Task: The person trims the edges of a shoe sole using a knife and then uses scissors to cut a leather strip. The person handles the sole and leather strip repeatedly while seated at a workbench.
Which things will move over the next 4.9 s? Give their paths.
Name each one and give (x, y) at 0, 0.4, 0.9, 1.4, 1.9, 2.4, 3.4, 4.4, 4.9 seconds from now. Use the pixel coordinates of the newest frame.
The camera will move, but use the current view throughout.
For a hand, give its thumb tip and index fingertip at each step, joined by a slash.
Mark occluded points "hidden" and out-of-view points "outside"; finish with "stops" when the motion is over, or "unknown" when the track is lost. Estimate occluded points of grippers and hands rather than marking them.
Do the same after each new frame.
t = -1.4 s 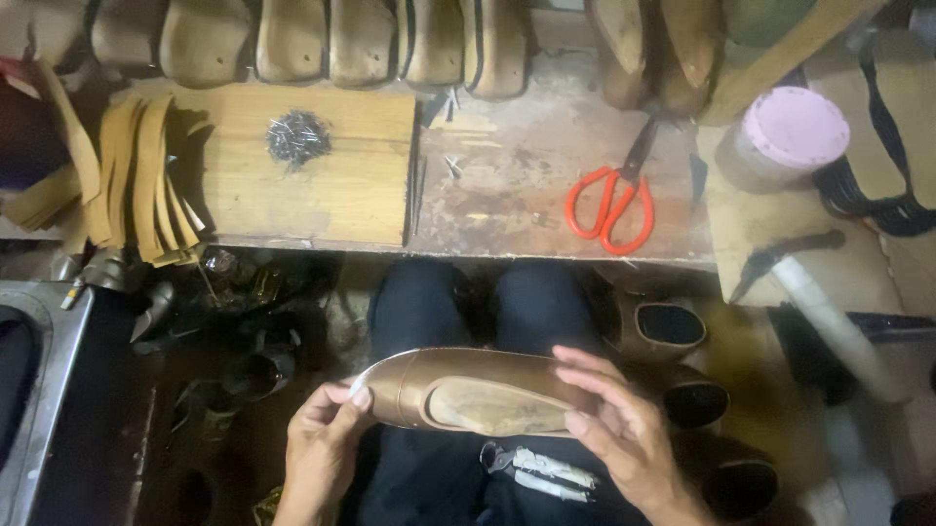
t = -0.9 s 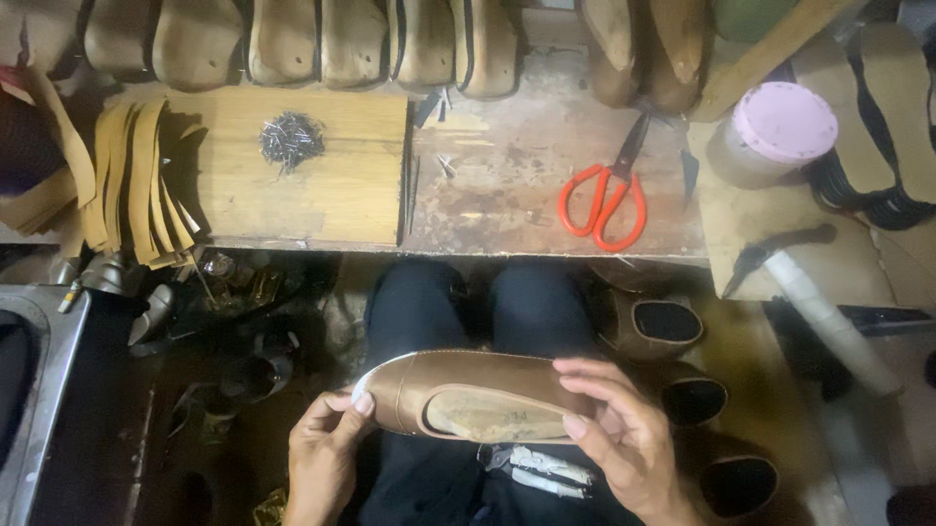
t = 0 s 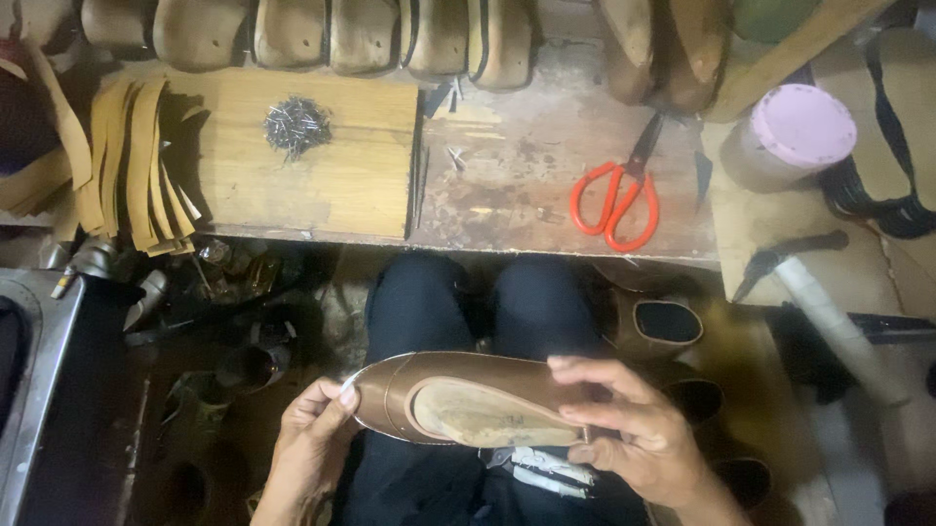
brown leather shoe on a wooden last: (471, 400) (486, 359) (516, 356) (463, 450) (432, 413) (488, 438) (552, 513) (509, 431) (504, 440)
metal pincers with white-wrapped handles: (538, 469) (538, 469) (538, 469) (538, 469) (527, 459) (598, 465) (658, 510) (561, 424) (568, 422)
left hand: (349, 391)/(354, 398) (381, 379)/(384, 384) (440, 399)/(441, 405) (462, 442)/(471, 387) (414, 360)/(423, 346) (485, 418)/(475, 373) outside/(584, 461) (496, 419)/(527, 365) (525, 381)/(535, 362)
right hand: (575, 466)/(561, 418) (603, 372)/(613, 353) (491, 410)/(491, 383) (472, 435)/(465, 395) (510, 472)/(519, 421) (618, 498)/(597, 454) outside/(642, 515) (563, 453)/(561, 417) (572, 459)/(578, 441)

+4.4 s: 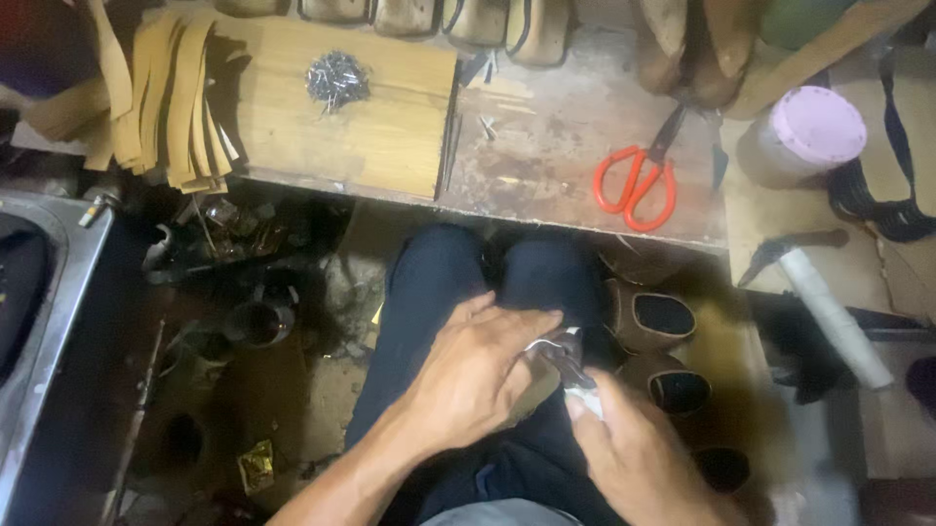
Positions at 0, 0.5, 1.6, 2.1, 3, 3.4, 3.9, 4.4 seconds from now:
brown leather shoe on a wooden last: (532, 377) (523, 390) (514, 357) (502, 347) (472, 318) (467, 337) (520, 407) (520, 424)
metal pincers with white-wrapped handles: (575, 381) (583, 378) (626, 368) (569, 429) (553, 456) (553, 456) (553, 456) hidden
left hand: (521, 366)/(553, 318) (548, 335)/(555, 322) (494, 335)/(510, 280) (492, 319)/(499, 267) (431, 305)/(454, 288) (433, 326)/(450, 306) (481, 410)/(485, 379) (456, 412)/(455, 422)
right hand: (576, 406)/(575, 375) (586, 410)/(591, 396) (612, 380)/(613, 372) (570, 438)/(575, 428) (545, 397)/(563, 347) (553, 429)/(562, 380) (575, 414)/(574, 393) (587, 429)/(577, 418)

